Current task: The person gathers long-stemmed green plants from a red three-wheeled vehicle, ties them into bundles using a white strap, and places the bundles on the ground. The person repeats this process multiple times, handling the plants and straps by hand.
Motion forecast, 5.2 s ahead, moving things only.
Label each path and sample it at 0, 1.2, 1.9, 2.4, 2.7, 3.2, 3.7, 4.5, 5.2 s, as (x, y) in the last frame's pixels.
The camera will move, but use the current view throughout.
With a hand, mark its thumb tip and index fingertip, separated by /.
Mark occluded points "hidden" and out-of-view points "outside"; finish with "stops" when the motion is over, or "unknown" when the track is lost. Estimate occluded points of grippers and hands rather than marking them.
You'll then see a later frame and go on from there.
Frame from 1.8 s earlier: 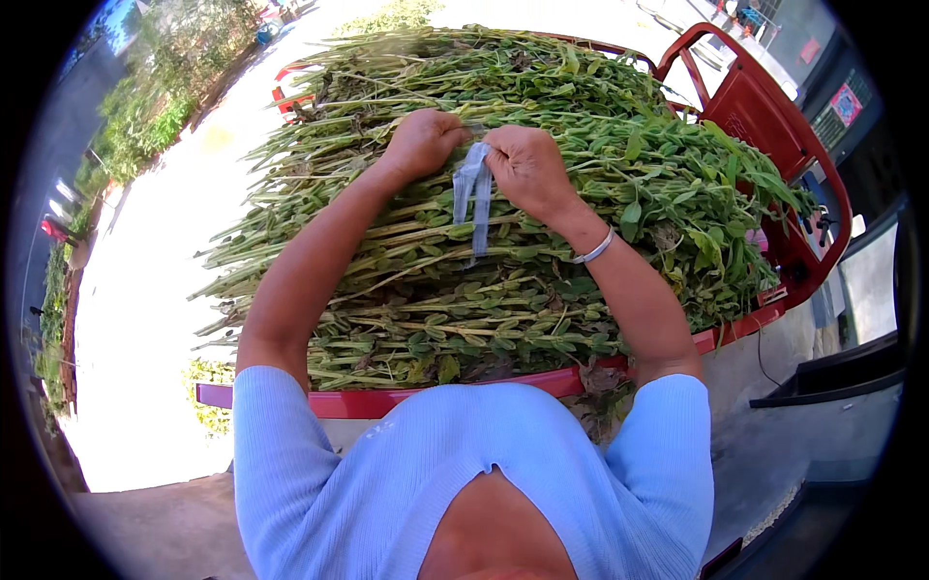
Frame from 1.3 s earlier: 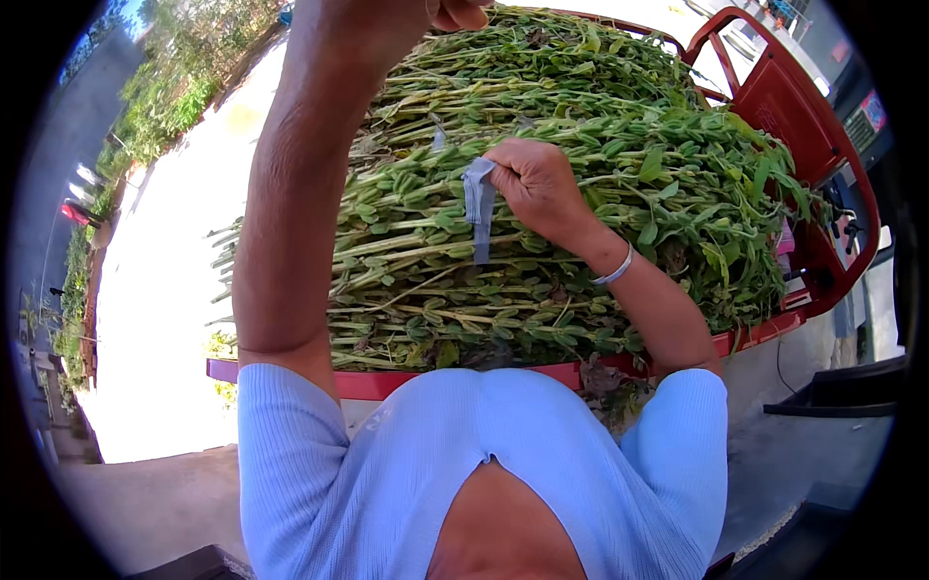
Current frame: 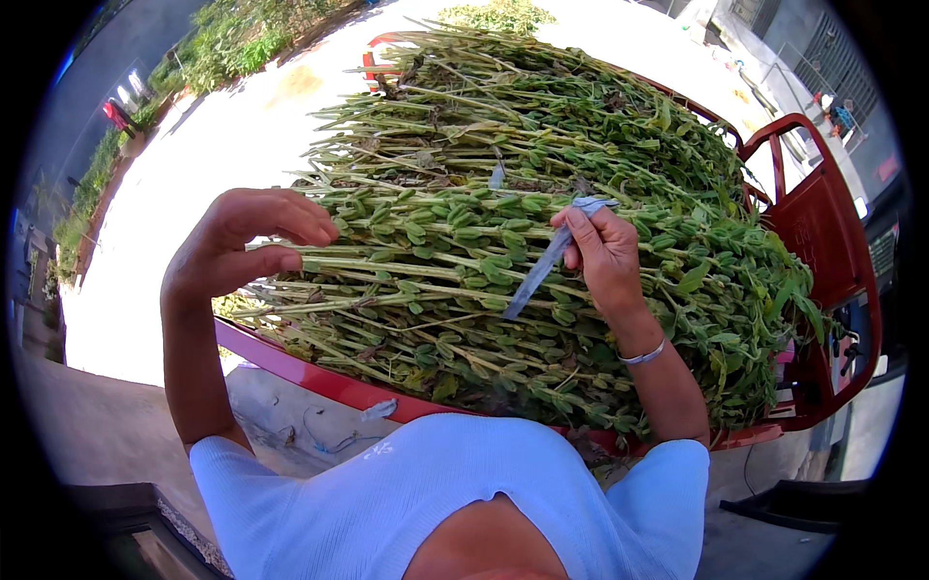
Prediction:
knotted pale cloth strap: (549, 261) (543, 260) (544, 324) (534, 318) (546, 311) (477, 255) (397, 337) (481, 474) hidden
left hand: (303, 266)/(321, 240) (522, 213)/(494, 212) (551, 185)/(536, 187) (530, 216)/(514, 228) (583, 340)/(583, 341) (400, 203)/(418, 214) unknown
right hand: (572, 213)/(554, 225) (548, 218)/(552, 222) (543, 303)/(549, 288) (527, 290)/(537, 280) (631, 198)/(622, 212) (655, 301)/(622, 305) (586, 253)/(558, 195) (648, 546)/(593, 531) outside

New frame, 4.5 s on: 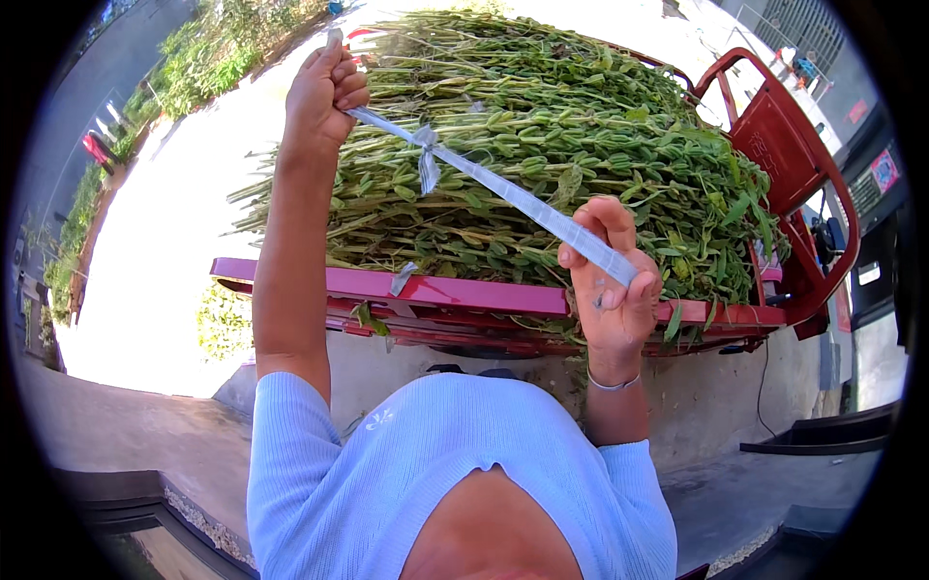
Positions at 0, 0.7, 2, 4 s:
knotted pale cloth strap: (486, 180) hidden (784, 451) (783, 360)
left hand: (333, 38)/(338, 54) outside/(561, 12) (767, 440)/(750, 444) (727, 382)/(727, 389)
right hand: (662, 276)/(608, 305) (555, 557)/(547, 558) (781, 489)/(761, 493) (799, 329)/(795, 332)

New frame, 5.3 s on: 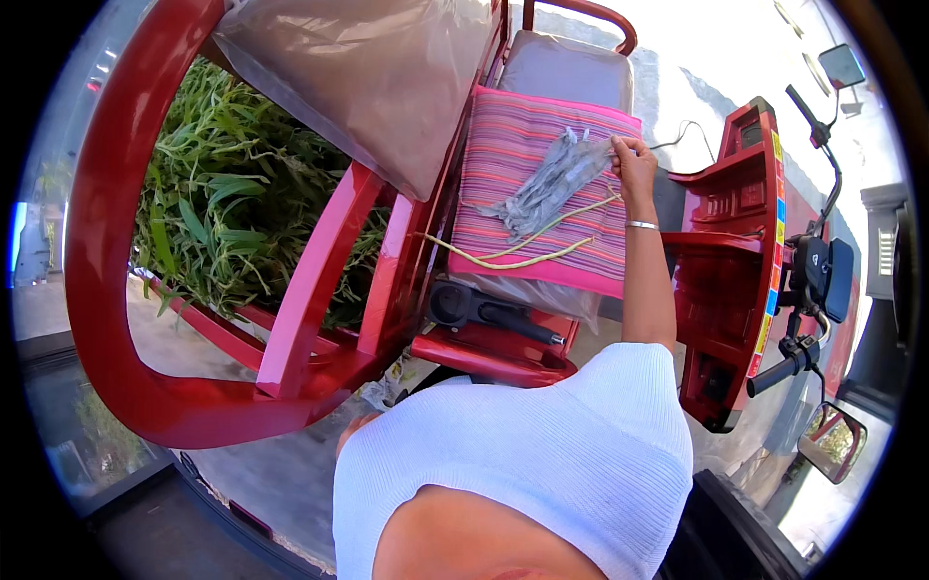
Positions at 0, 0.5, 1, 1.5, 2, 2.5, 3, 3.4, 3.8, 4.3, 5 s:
long frayed white strap: (581, 159) (592, 202) (562, 229) (517, 215) (360, 356) (179, 479) (234, 496) (231, 474) (238, 473) (266, 449) (293, 421)
left hand: (380, 427)/(375, 416) (440, 376)/(446, 362) (557, 242)/(565, 217) (507, 196)/(518, 195) (219, 463)/(234, 430) (171, 554)/(168, 550) (186, 514)/(189, 510) (183, 474)/(190, 474) (193, 468)/(202, 469) (215, 443)/(224, 442) (237, 427)/(244, 426)
right hand: (615, 138)/(616, 140) (629, 204)/(630, 206) (571, 241)/(575, 231) (551, 219)/(544, 208) (550, 197)/(550, 197) (560, 180)/(565, 181) (604, 191)/(599, 177) (591, 230)/(582, 200) (347, 547)/(330, 535) (309, 451)/(324, 460) (343, 414)/(352, 417)

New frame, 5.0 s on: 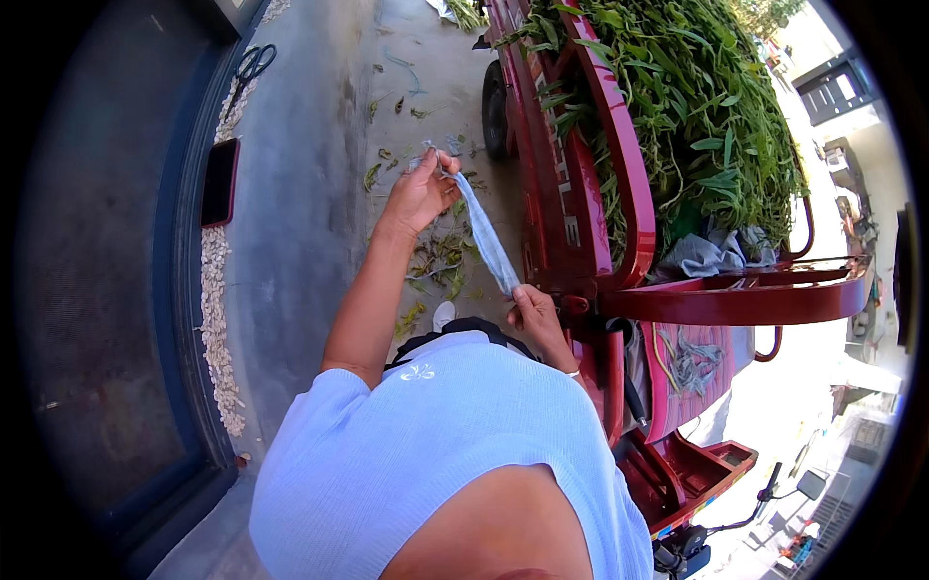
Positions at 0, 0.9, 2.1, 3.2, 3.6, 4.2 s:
long frayed white strap: (485, 235) (430, 157) (488, 19) outside outside outside
left hand: (431, 151)/(442, 163) (410, 142)/(421, 138) (486, 17)/(484, 25) outside outside outside
right hand: (514, 290)/(506, 298) (454, 121)/(446, 129) (485, 8)/(486, 6) outside outside outside

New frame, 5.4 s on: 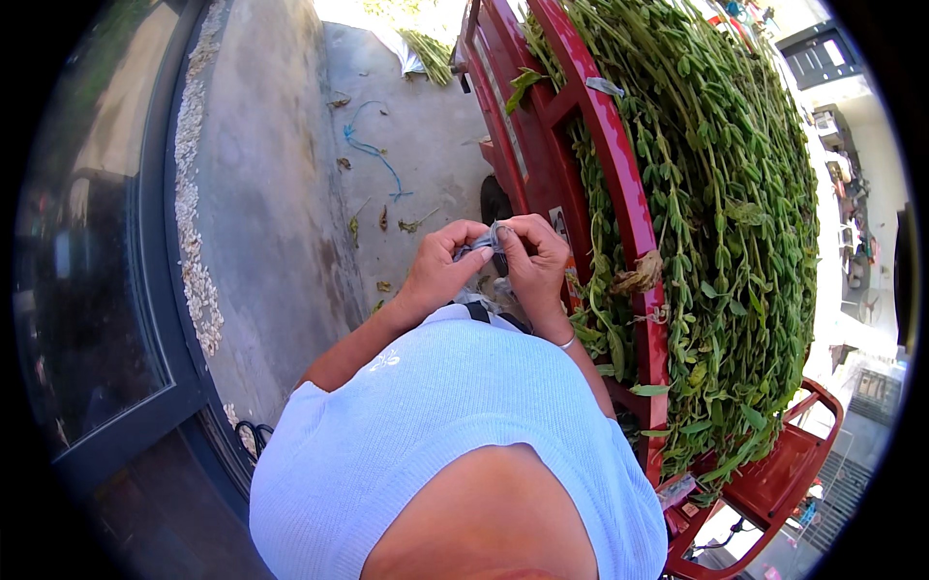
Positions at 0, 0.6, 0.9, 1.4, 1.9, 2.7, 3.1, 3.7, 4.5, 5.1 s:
long frayed white strap: (485, 244) (484, 242) (483, 249) (480, 231) (463, 214) (471, 189) (471, 198) (443, 183) (723, 169) (727, 200)
left hand: (487, 249)/(486, 246) (480, 237)/(478, 228) (480, 239)/(478, 233) (466, 236)/(466, 222) (462, 222)/(452, 208) (431, 185)/(423, 180) (444, 183)/(439, 198) (397, 135)/(387, 173) (641, 139)/(629, 153) (681, 194)/(676, 179)
right hand: (502, 230)/(504, 224) (488, 237)/(488, 234) (489, 252)/(479, 248) (485, 227)/(484, 226) (470, 217)/(467, 214) (521, 174)/(523, 178) (495, 194)/(515, 175) (483, 219)/(506, 231) (823, 215)/(819, 231) (751, 165)/(750, 174)

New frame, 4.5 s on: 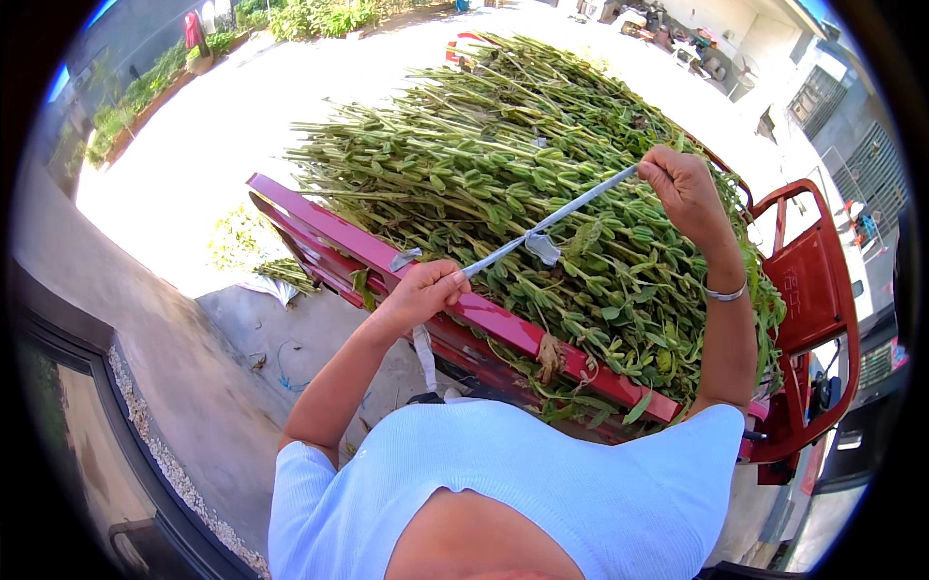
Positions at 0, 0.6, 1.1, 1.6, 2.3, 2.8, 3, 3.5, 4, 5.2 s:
long frayed white strap: (534, 235) (570, 220) (557, 211) (569, 219) (597, 247) (595, 235) (599, 232) (594, 242) (572, 257) (610, 162)
bundle of green stalks: (544, 217) (527, 211) (524, 223) (528, 225) (515, 240) (508, 242) (511, 243) (504, 247) (509, 250) (552, 159)
left hand: (462, 273)/(464, 290) (531, 263)/(517, 257) (532, 276)/(520, 267) (521, 281)/(523, 271) (517, 228)/(524, 205) (533, 188)/(537, 159) (539, 194)/(541, 161) (547, 209)/(551, 169) (547, 193)/(547, 157) (552, 197)/(553, 195)
right hand: (643, 164)/(652, 176) (564, 164)/(570, 170) (552, 163)/(559, 167) (559, 163)/(569, 175) (590, 164)/(599, 179) (586, 167)/(594, 179) (586, 169)/(597, 178) (576, 168)/(594, 181) (552, 174)/(571, 192) (610, 221)/(613, 171)

